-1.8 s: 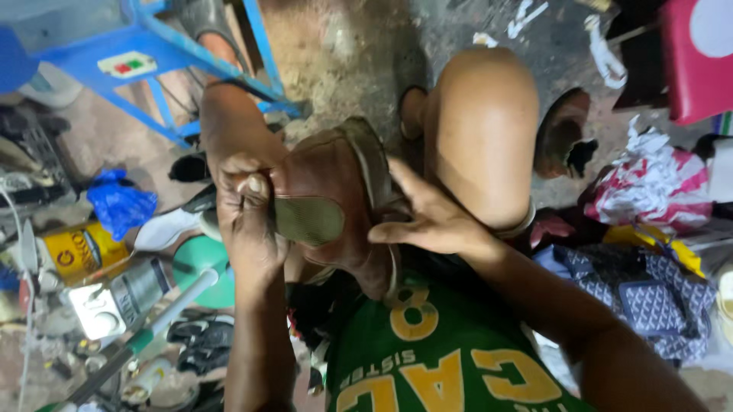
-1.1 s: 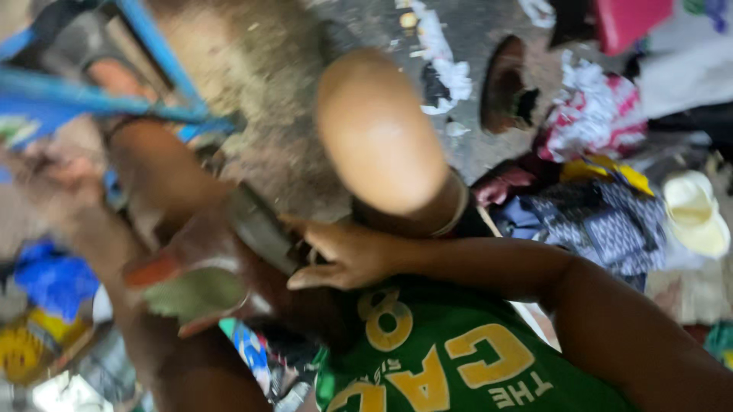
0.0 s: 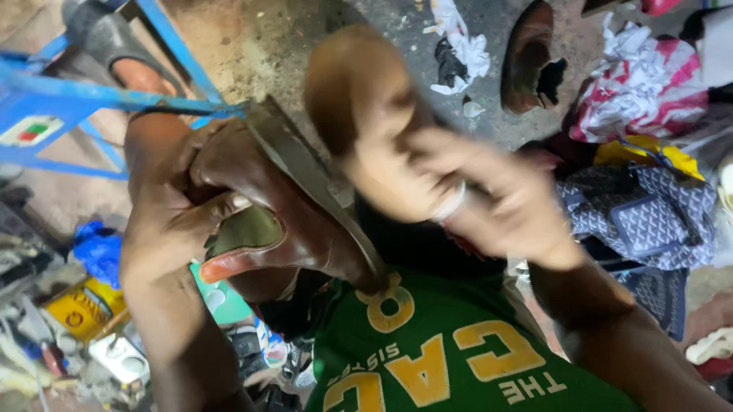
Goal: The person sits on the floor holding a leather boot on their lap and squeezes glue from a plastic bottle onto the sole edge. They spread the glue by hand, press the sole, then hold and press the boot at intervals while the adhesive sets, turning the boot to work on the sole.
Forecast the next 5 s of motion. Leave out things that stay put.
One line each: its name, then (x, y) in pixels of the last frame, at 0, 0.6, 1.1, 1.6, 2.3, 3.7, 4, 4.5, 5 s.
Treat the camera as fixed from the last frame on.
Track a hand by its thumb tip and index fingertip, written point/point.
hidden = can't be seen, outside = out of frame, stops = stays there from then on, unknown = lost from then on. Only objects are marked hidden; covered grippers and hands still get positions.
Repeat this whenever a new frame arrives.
brown leather boot with green elastic panel: (281, 206) (272, 213) (278, 194) (319, 212) (287, 225) (286, 233) (276, 240) (275, 243) (281, 245)
white plastic glue bottle: (472, 108) (472, 108) (468, 91) (437, 16) (281, 53) (300, 85) (389, 118) (401, 179) (396, 179)
small white nozzle cap: hidden hidden hidden hidden hidden (211, 149) (197, 173) (201, 174) (204, 177)
left hand: (237, 198)/(225, 127) (214, 202)/(214, 154) (243, 185)/(231, 131) (279, 219)/(290, 137) (177, 41)/(210, 64) (266, 190)/(246, 131) (279, 220)/(222, 163) (283, 205)/(206, 181) (286, 210)/(218, 174)
right hand: (433, 209)/(422, 159) (459, 107)/(483, 90) (454, 66)/(460, 72) (448, 12)/(432, 2) (257, 84)/(243, 62) (270, 140)/(247, 106) (356, 161)/(362, 117) (358, 203)/(376, 185) (362, 200)/(368, 182)

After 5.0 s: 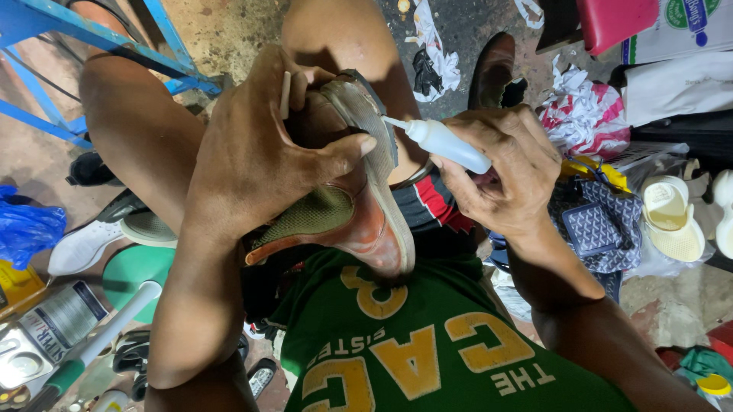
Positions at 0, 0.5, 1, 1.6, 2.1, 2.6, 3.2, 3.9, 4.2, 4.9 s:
brown leather boot with green elastic panel: (346, 187) (348, 191) (350, 191) (349, 189) (363, 187) (372, 184) (374, 179) (374, 176) (374, 176) (371, 185)
white plastic glue bottle: (447, 144) (441, 153) (442, 158) (447, 102) (428, 91) (439, 91) (434, 86) (442, 90) (440, 92) (437, 94)
small white nozzle cap: (285, 95) (287, 99) (290, 100) (293, 100) (311, 100) (328, 96) (328, 92) (330, 94) (329, 94) (319, 105)
left hand: (362, 146)/(300, 95) (363, 147)/(297, 106) (363, 148)/(308, 102) (365, 156)/(328, 83) (386, 154)/(353, 91) (398, 152)/(358, 102) (404, 144)/(350, 97) (397, 139)/(335, 99) (396, 134)/(339, 97) (394, 148)/(353, 90)
right hand: (430, 151)/(452, 124) (438, 155)/(457, 143) (447, 160)/(453, 146) (427, 125)/(435, 94) (407, 126)/(406, 97) (417, 123)/(415, 94) (415, 118)/(414, 95) (428, 122)/(421, 97) (428, 121)/(426, 99) (433, 122)/(412, 93)

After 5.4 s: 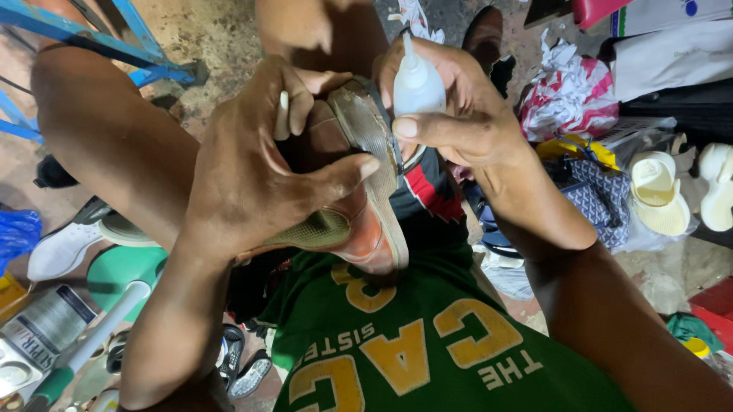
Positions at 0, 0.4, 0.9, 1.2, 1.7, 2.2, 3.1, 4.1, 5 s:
brown leather boot with green elastic panel: (349, 195) (349, 186) (349, 178) (350, 175) (363, 191) (375, 209) (366, 190) (339, 176) (339, 176)
white plastic glue bottle: (418, 88) (414, 83) (410, 84) (412, 78) (448, 82) (455, 110) (456, 71) (384, 26) (313, 24)
small white nozzle cap: (282, 116) (284, 107) (294, 100) (293, 96) (292, 127) (307, 169) (290, 105) (213, 7) (223, 3)
left hand: (372, 160)/(327, 89) (370, 158)/(335, 90) (374, 149)/(332, 100) (375, 140)/(336, 90) (387, 173)/(336, 97) (406, 219)/(364, 118) (379, 170)/(336, 98) outside (213, 4)/outside
right hand: (404, 130)/(390, 103) (396, 134)/(392, 99) (386, 128)/(391, 95) (391, 124)/(390, 88) (437, 122)/(419, 103) (431, 157)/(419, 112) (427, 123)/(427, 91) (374, 64)/(381, 3) (302, 32)/outside

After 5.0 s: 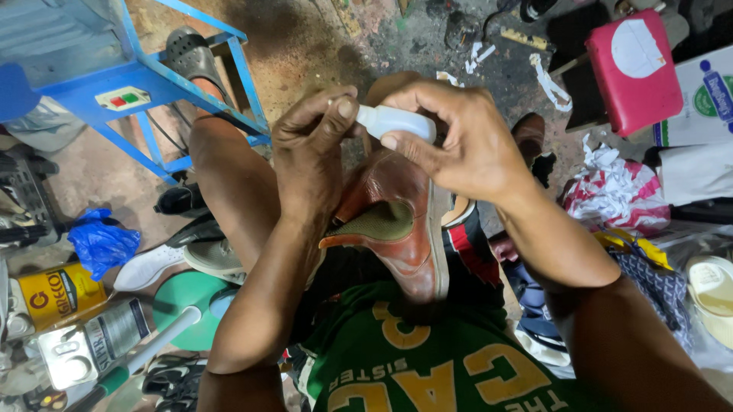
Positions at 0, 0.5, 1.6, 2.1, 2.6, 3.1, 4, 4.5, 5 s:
brown leather boot with green elastic panel: (395, 223) (395, 215) (339, 186) (310, 172) (279, 135) (273, 101) (242, 25) stops
white plastic glue bottle: (397, 124) (477, 93) hidden hidden hidden hidden hidden hidden hidden
left hand: (342, 109)/(345, 97) (409, 231)/(382, 137) (324, 160)/(309, 126) (294, 134)/(260, 95) (123, 104)/(138, 93) (163, 96)/(183, 92) (228, 19)/(262, 25) (218, 14)/(250, 18) (224, 17)/(259, 24)
right hand: (390, 127)/(377, 110) (478, 79)/(485, 76) (504, 146)/(525, 141) (326, 168)/(329, 133) (301, 125)/(301, 127) (289, 79)/(292, 97) outside/(267, 13) outside/(252, 17) outside/(259, 3)

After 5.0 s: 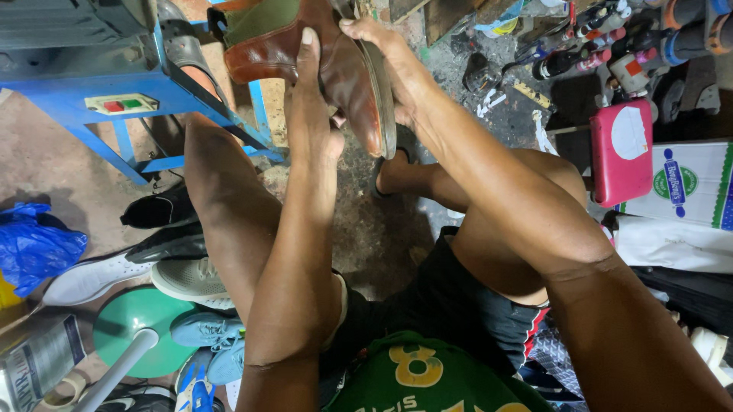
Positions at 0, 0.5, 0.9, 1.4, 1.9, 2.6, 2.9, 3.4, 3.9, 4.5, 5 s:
brown leather boot with green elastic panel: (324, 55) (327, 67) (328, 74) (325, 86) (323, 92) (310, 85) (308, 78) (301, 88) (298, 99) (306, 103) (309, 82)
left hand: (305, 41)/(329, 48) (310, 55)/(319, 51) (313, 64)/(318, 60) (316, 80)/(318, 69) (320, 104)/(324, 89) (305, 103)/(316, 83) (304, 97)/(312, 85) (302, 115)/(303, 87) (299, 133)/(295, 99) (304, 139)/(303, 109) (305, 102)/(310, 85)
right hand: (352, 30)/(338, 27) (355, 43)/(348, 41) (355, 51)/(349, 51) (360, 66)/(344, 69) (365, 80)/(353, 71) (347, 46)/(342, 43) (346, 26)/(341, 45) (366, 32)/(340, 39) (370, 55)/(343, 47) (381, 59)/(350, 60) (338, 44)/(351, 27)

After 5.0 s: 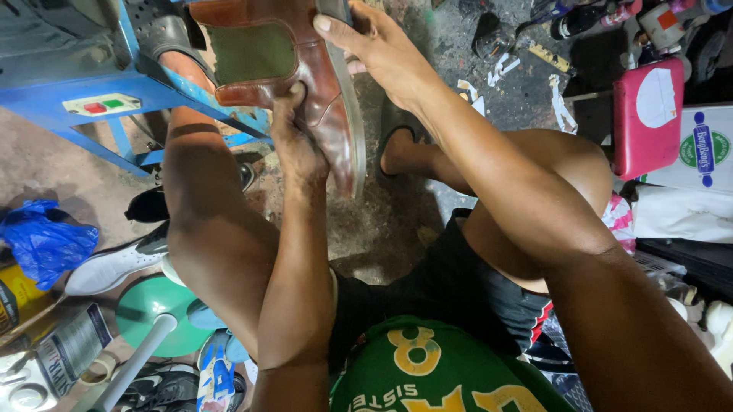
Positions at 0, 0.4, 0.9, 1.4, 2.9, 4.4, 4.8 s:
left hand: (295, 92)/(299, 71) (290, 75)/(299, 59) (293, 85)/(296, 71) (297, 92)/(303, 72) (291, 76)/(296, 56) (295, 95)/(297, 68) (293, 78)/(303, 51)
right hand: (325, 26)/outside (325, 10)/(324, 12) (331, 21)/(330, 5) (332, 33)/(332, 11) (331, 14)/(329, 15) (340, 46)/(347, 17) (329, 17)/(329, 27)

